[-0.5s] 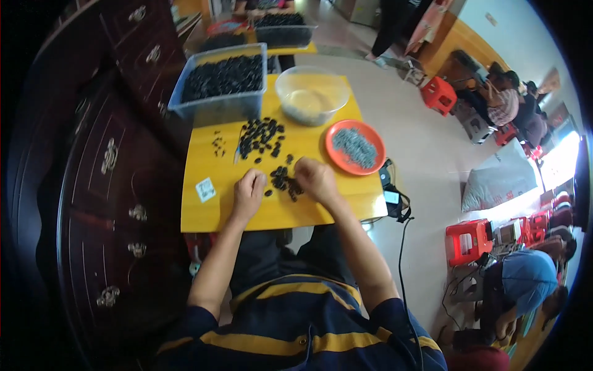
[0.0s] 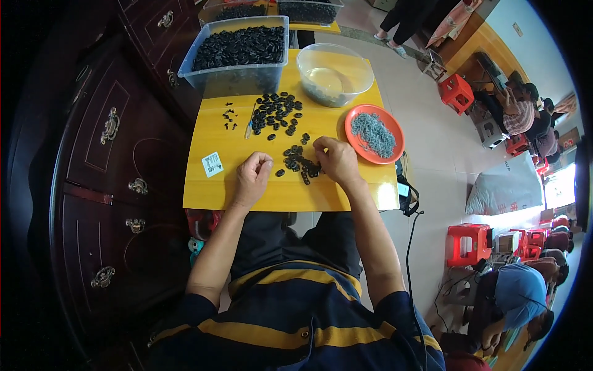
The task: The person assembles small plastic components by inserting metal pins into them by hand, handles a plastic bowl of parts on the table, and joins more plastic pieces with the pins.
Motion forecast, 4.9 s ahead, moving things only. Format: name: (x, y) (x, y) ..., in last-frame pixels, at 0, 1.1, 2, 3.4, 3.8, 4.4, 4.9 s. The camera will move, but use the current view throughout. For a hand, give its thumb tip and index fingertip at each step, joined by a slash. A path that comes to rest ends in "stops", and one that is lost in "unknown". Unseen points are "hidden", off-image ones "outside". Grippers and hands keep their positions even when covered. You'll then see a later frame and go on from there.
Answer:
black oval plastic cap: (280, 173) (280, 173) (280, 173) (280, 170) (288, 177) (306, 189) (304, 184)
left hand: (270, 162)/(269, 164) (270, 162)/(268, 163) (308, 181)/(308, 180) (279, 174)/(279, 165) (286, 178)/(285, 174) (303, 186)/(302, 185) (302, 188)/(306, 179)
right hand: (320, 150)/(320, 149) (313, 183)/(315, 182) (321, 186)/(320, 181) unknown

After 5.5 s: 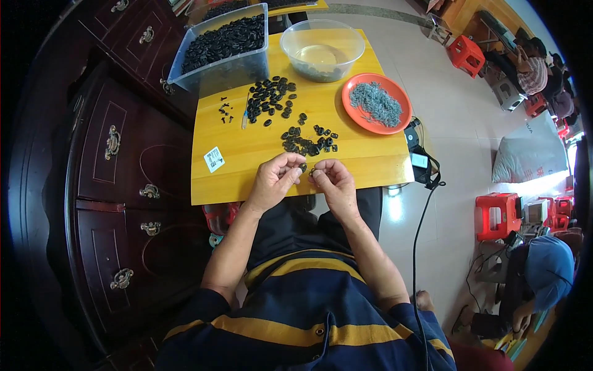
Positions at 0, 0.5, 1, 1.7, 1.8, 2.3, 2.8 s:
left hand: (298, 170)/(303, 162) (303, 172)/(308, 164) (304, 173)/(311, 166) (309, 178)/(311, 165) (310, 178)/(312, 165) (307, 178)/(307, 169) (294, 172)/(294, 162)

